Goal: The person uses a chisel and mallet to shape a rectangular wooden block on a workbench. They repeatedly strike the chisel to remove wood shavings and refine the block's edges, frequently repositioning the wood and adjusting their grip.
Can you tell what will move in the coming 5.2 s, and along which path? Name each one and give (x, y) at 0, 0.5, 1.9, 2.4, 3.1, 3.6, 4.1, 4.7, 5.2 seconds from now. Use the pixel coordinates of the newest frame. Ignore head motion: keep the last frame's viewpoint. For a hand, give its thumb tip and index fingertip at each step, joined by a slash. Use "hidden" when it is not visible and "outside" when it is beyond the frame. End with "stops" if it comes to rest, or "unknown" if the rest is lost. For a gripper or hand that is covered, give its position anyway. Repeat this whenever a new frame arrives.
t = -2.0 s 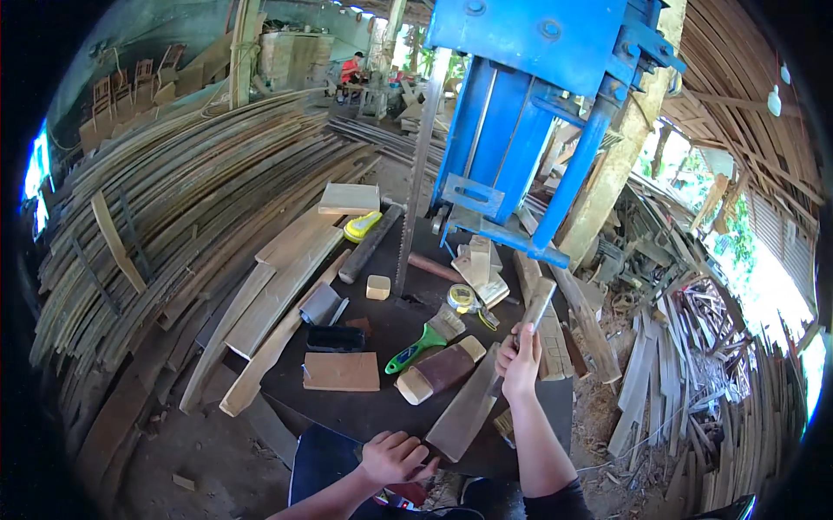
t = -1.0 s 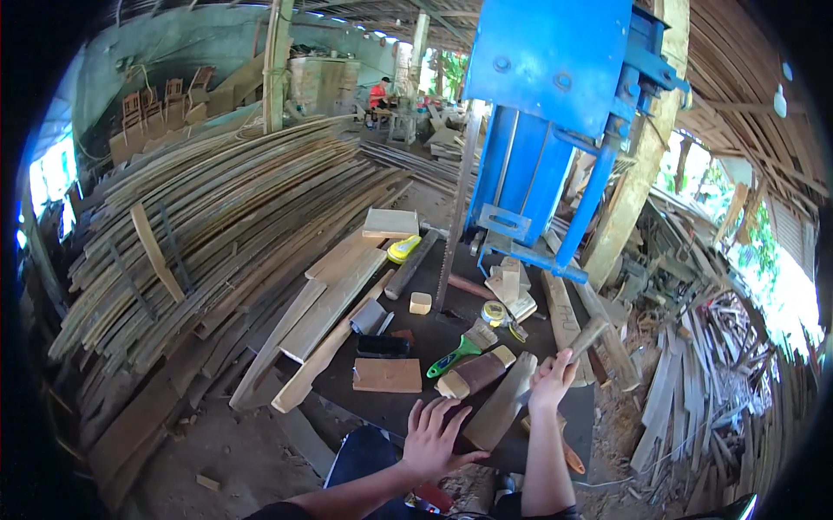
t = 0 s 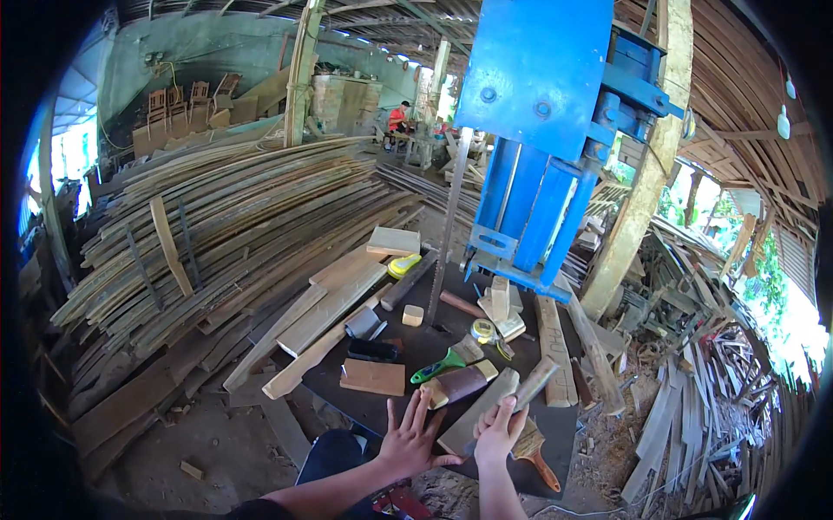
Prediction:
wooden-handled chisel: (517, 404) (515, 393) (526, 383) (515, 383) (508, 396) (515, 411) (549, 397) (547, 388) (542, 395)
left hand: (460, 463)/(442, 411) (458, 464)/(441, 410) (490, 456)/(459, 416) (452, 472)/(431, 444) (462, 482)/(436, 451) stops
right hand: (512, 395)/(506, 400) (512, 386)/(518, 379) (525, 370)/(520, 381) (517, 375)/(510, 377) (512, 392)/(495, 396) (526, 401)/(509, 404) (560, 381)/(543, 386) (555, 377)/(541, 380) (550, 386)/(538, 391)

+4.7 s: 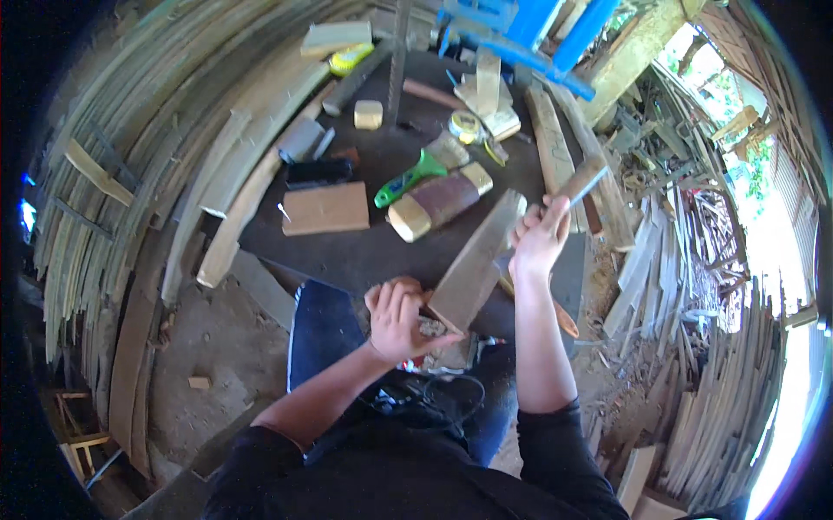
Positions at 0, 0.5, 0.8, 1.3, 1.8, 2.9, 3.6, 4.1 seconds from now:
wooden-handled chisel: (557, 211) (547, 216) (541, 219) stops
right hand: (570, 199)/(548, 198) (557, 206)/(542, 211) (553, 207)/(537, 212) (545, 206)/(532, 212) (541, 206)/(535, 213) (531, 208)/(536, 226) stops

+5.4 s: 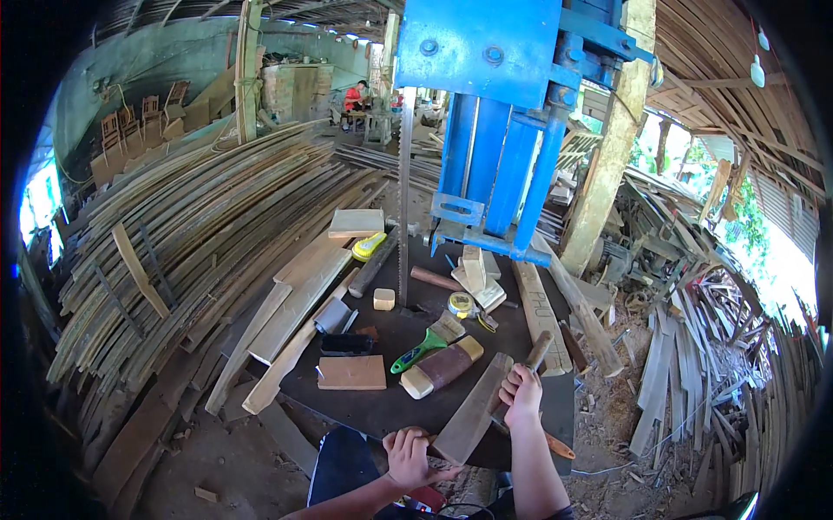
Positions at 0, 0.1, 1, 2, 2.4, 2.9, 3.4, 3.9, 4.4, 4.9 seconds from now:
wooden-handled chisel: (525, 370) (525, 373) (514, 349) (539, 305) (545, 303) (536, 310) (500, 310) (513, 318) (506, 345) (481, 380)
left hand: (461, 470)/(429, 444) (461, 470)/(429, 443) (462, 472)/(425, 446) (473, 467)/(433, 448) (473, 468)/(435, 448) (472, 466)/(437, 446) (463, 471)/(426, 438) (446, 465)/(409, 427) (457, 467)/(417, 433) (466, 468)/(427, 441)
right hand: (515, 366)/(521, 372) (516, 366)/(521, 372) (514, 340)/(506, 347) (538, 293)/(540, 299) (547, 293)/(541, 301) (541, 302)/(529, 301) (492, 304)/(491, 297) (505, 319)/(509, 322) (497, 339)/(499, 345) (470, 373)/(472, 383)

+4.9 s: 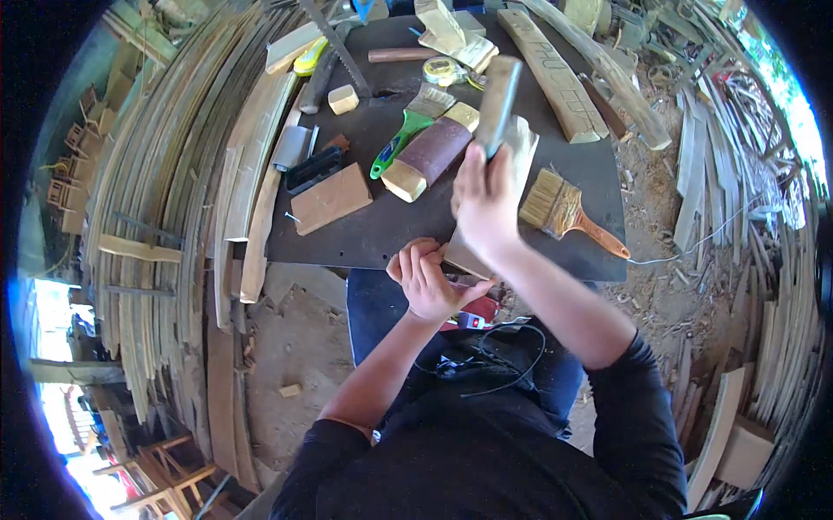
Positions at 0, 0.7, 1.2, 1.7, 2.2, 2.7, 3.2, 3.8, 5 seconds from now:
wooden-handled chisel: (485, 156) (500, 146) (506, 132) (523, 177) (539, 171) (537, 148) (513, 160) (521, 162) (609, 228)
long tapered wooden block: (491, 214) (483, 223) (483, 219) (490, 205) (492, 208) (491, 207) (487, 210) (486, 190) (487, 193)
left hand: (498, 279)/(441, 253) (496, 277)/(446, 252) (493, 279)/(437, 250) (502, 281)/(447, 249) (498, 273)/(449, 249) (499, 279)/(448, 249) (496, 275)/(448, 248) (485, 270)/(450, 249) (441, 260)/(423, 215)
right hand: (468, 150)/(475, 162) (486, 141)/(487, 151) (487, 138)/(488, 141) (512, 172)/(511, 178) (531, 158)/(525, 164) (529, 135)/(524, 142) (500, 147)/(501, 156) (512, 159)/(510, 163) (576, 219)/(594, 210)

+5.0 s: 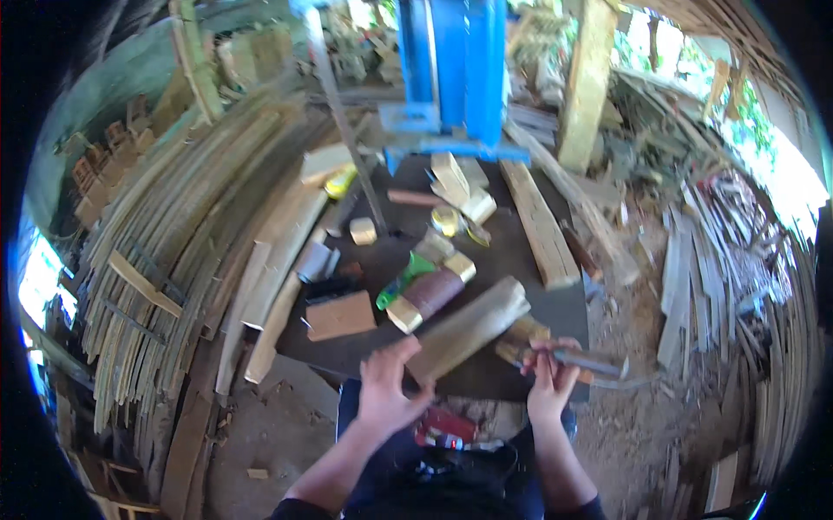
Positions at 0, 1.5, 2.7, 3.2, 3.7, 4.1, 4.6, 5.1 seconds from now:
wooden-handled chisel: (573, 357) (546, 266) (551, 271) (539, 272) (497, 278) (491, 269) (487, 267) (528, 261)
long tapered wooden block: (469, 331) (472, 318) (451, 332) (446, 332) (431, 336) (425, 336) (420, 337) (441, 336)
left hand: (425, 383)/(414, 345) (436, 342)/(431, 340) (399, 365)/(384, 343) (394, 362)/(378, 342) (391, 360)/(375, 338) (388, 356)/(370, 331) (401, 369)/(372, 342) (410, 376)/(382, 347)
right hand: (543, 352)/(559, 343) (509, 291)/(524, 272) (514, 290)/(526, 281) (504, 291)/(517, 283) (472, 300)/(481, 292) (465, 295)/(478, 283) (467, 295)/(476, 283) (494, 279)/(506, 271)

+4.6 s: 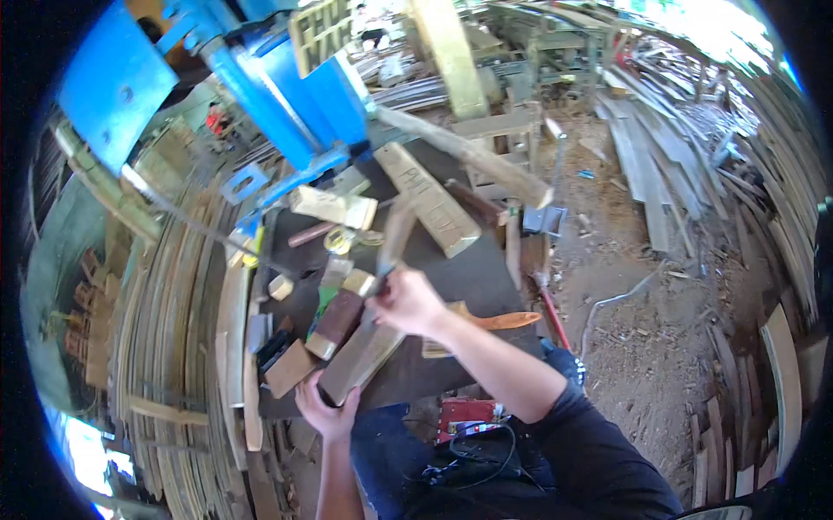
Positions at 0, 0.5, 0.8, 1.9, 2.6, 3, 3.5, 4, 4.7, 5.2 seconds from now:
wooden-handled chisel: (387, 264) (424, 240) (379, 271) (426, 225) (398, 273) (398, 288) (400, 302) (388, 307) (389, 287) (437, 265)
long tapered wooden block: (363, 352) (378, 345) (373, 357) (383, 344) (376, 357) (376, 357) (381, 349) (379, 356) (383, 354) (383, 344)
left hand: (358, 388)/(323, 374) (369, 391)/(333, 375) (372, 392)/(334, 375) (376, 389)/(336, 373) (376, 390)/(334, 376) (378, 402)/(337, 379) (377, 411)/(343, 374) (378, 409)/(341, 374) (384, 405)/(346, 373) (319, 382)/(333, 390)
right hand: (378, 300)/(384, 283) (397, 273)/(408, 259) (373, 304)/(379, 291) (398, 256)/(413, 261) (369, 309)/(387, 312) (369, 319)/(385, 327) (370, 323)/(387, 338) (359, 332)/(376, 346) (360, 309)/(378, 320) (412, 275)/(410, 274)

